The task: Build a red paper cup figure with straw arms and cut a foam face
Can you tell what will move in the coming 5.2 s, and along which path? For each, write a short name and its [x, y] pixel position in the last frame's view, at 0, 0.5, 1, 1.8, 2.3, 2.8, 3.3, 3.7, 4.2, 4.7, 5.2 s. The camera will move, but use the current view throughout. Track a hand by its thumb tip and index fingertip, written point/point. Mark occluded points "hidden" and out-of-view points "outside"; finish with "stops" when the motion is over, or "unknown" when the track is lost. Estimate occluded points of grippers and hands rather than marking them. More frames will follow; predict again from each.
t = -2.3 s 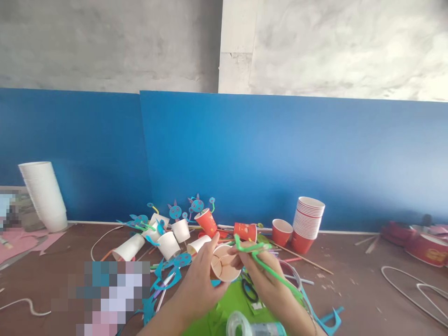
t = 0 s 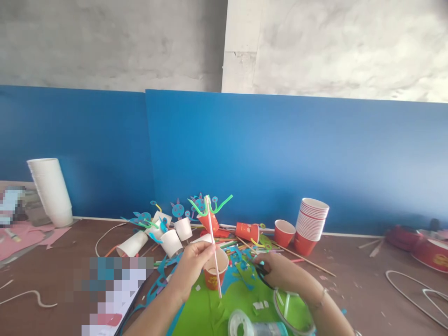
red paper cup with yellow print: [215, 270] [215, 270] [215, 270] [215, 270] [215, 270] [215, 270] [215, 270] [215, 270] [215, 270] [219, 264] [224, 265]
bundle of green and pink bendy straws: [212, 235] [226, 244] [225, 240] [224, 239] [222, 240] [228, 230] [212, 224] [213, 225] [220, 229] [248, 239] [242, 259]
black-handled scissors: hidden hidden [245, 291] [243, 290] [241, 290] [239, 290] [242, 290] [252, 276] [247, 288] [251, 295] [251, 295]
left hand: [219, 245]/[219, 256] [232, 261]/[230, 273] [228, 257]/[229, 267] [226, 256]/[229, 261] [225, 254]/[226, 266] [226, 255]/[228, 264] [216, 243]/[217, 249] [217, 243]/[220, 246] [222, 249]/[225, 255] [229, 270]/[225, 251] [225, 275]/[216, 241]

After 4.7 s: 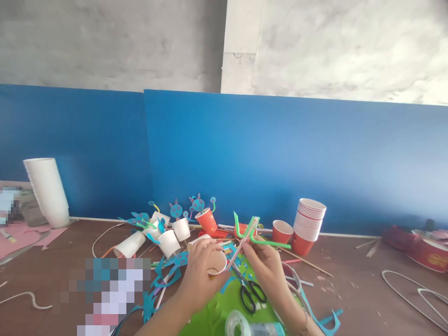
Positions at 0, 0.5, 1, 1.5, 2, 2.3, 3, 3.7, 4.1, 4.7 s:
red paper cup with yellow print: [216, 264] [221, 265] [218, 264] [218, 264] [217, 263] [217, 265] [217, 272] stops
bundle of green and pink bendy straws: [245, 239] [239, 259] [239, 258] [239, 259] [237, 262] [235, 263] [232, 262] [233, 263] [232, 269] [227, 263]
left hand: [227, 271]/[223, 251] [223, 276]/[213, 242] [219, 271]/[209, 242] [219, 274]/[210, 243] [216, 270]/[208, 241] [217, 273]/[210, 245] [219, 278]/[211, 247] [225, 280]/[223, 259] [224, 280]/[222, 258] [229, 282]/[228, 257]
right hand: [241, 243]/[238, 250] [232, 261]/[224, 261] [232, 260]/[225, 258] [231, 259]/[223, 258] [231, 262]/[225, 263] [232, 262]/[222, 261] [227, 265]/[214, 254] [226, 267]/[217, 265] [224, 270]/[212, 264] [226, 267]/[218, 268]

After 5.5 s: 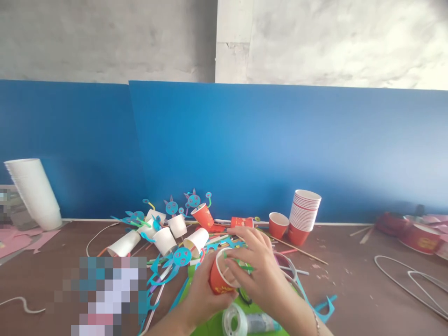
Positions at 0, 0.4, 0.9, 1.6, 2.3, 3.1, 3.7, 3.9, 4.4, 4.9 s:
red paper cup with yellow print: [223, 273] [223, 276] [222, 279] [226, 285] [223, 274] [220, 263] [220, 271] [220, 272] [220, 272] [221, 265]
bundle of green and pink bendy straws: [228, 268] hidden hidden hidden [240, 275] [228, 254] [233, 268] [233, 269] [232, 268] [233, 263]
left hand: [235, 292]/[228, 255] [236, 298]/[226, 261] [235, 300]/[230, 264] [238, 300]/[236, 273] unknown
right hand: [231, 257]/[223, 261] [238, 274]/[232, 280] [231, 263]/[221, 274] [228, 263]/[222, 276] [234, 245]/[235, 249] [242, 255]/[239, 260] [249, 274]/[233, 272] [247, 275]/[235, 274] [242, 273]/[238, 276] unknown

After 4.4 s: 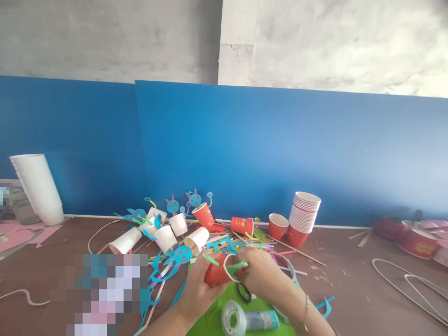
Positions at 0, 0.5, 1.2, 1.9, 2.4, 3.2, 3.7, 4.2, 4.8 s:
red paper cup with yellow print: [220, 270] [221, 263] [226, 268] [227, 268] [221, 261] [224, 264] [213, 249] [214, 254] [221, 259]
bundle of green and pink bendy straws: [232, 267] [233, 262] [235, 256] [235, 255] [228, 249] [231, 254] [213, 241] [215, 249] [220, 248]
left hand: [227, 278]/[223, 258] [226, 272]/[217, 246] [222, 281]/[222, 248] [233, 283]/[223, 247] [230, 275]/[219, 243] [231, 279]/[220, 247] [218, 255]/[208, 237] [220, 261]/[208, 244] [232, 280]/[223, 246]

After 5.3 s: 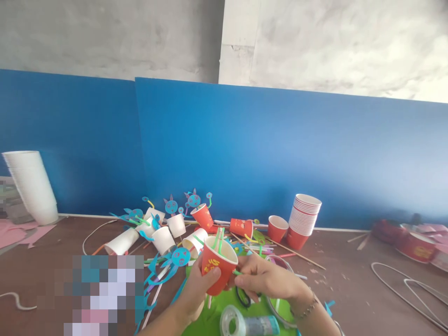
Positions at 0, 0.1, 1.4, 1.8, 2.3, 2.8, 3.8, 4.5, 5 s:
red paper cup with yellow print: [218, 265] [219, 265] [214, 260] [227, 276] [228, 275] [214, 254] [204, 244] [212, 250] [224, 264]
bundle of green and pink bendy straws: [218, 246] [219, 247] [215, 250] [229, 265] [233, 264] [214, 241] [199, 224] [213, 231] [227, 255]
clear plastic dispenser with teal end: [248, 324] [248, 324] [248, 324] [248, 324] [248, 324] [248, 324] [248, 324] [233, 317] hidden
left hand: [220, 269]/[221, 256] [219, 267]/[222, 258] [227, 276]/[221, 251] [236, 302]/[231, 259] [236, 303]/[231, 259] [225, 265]/[217, 243] [209, 243]/[210, 237] [220, 256]/[215, 242] [230, 281]/[227, 243]
right hand: [234, 282]/[261, 306] [237, 280]/[263, 307] [238, 251]/[239, 260] [234, 274]/[232, 277] [232, 257]/[230, 255] [240, 234]/[236, 227] [207, 269]/[210, 283] [229, 305]/[242, 316] [223, 255]/[227, 260]

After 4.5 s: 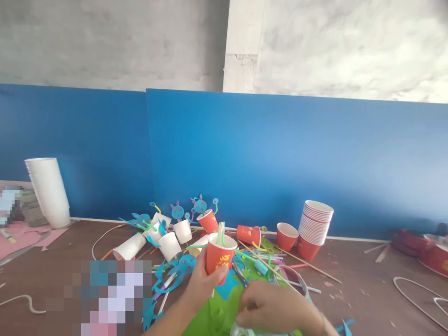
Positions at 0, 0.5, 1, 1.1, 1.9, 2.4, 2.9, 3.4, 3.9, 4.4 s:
red paper cup with yellow print: [220, 258] [232, 273] [231, 274] [231, 273] [229, 276] [230, 270] [224, 264] [219, 261] [215, 261] [210, 251]
bundle of green and pink bendy straws: [221, 238] [235, 263] [236, 265] [236, 265] [230, 258] [235, 258] [227, 255] [220, 255] [215, 249] [207, 233]
left hand: [228, 264]/[222, 249] [238, 291]/[235, 251] [241, 287]/[235, 251] [240, 290]/[234, 251] [216, 256]/[222, 255] [241, 289]/[231, 252] [234, 280]/[224, 254] [232, 276]/[220, 245] [227, 269]/[221, 250] [219, 252]/[215, 243]
right hand: [238, 317]/[252, 331] [231, 263]/[236, 269] [231, 262]/[231, 248] [232, 261]/[230, 250] [231, 256]/[230, 260] [231, 256]/[229, 253] [240, 248]/[236, 242] [244, 248]/[245, 249] [248, 242]/[249, 249] [226, 292]/[229, 303]

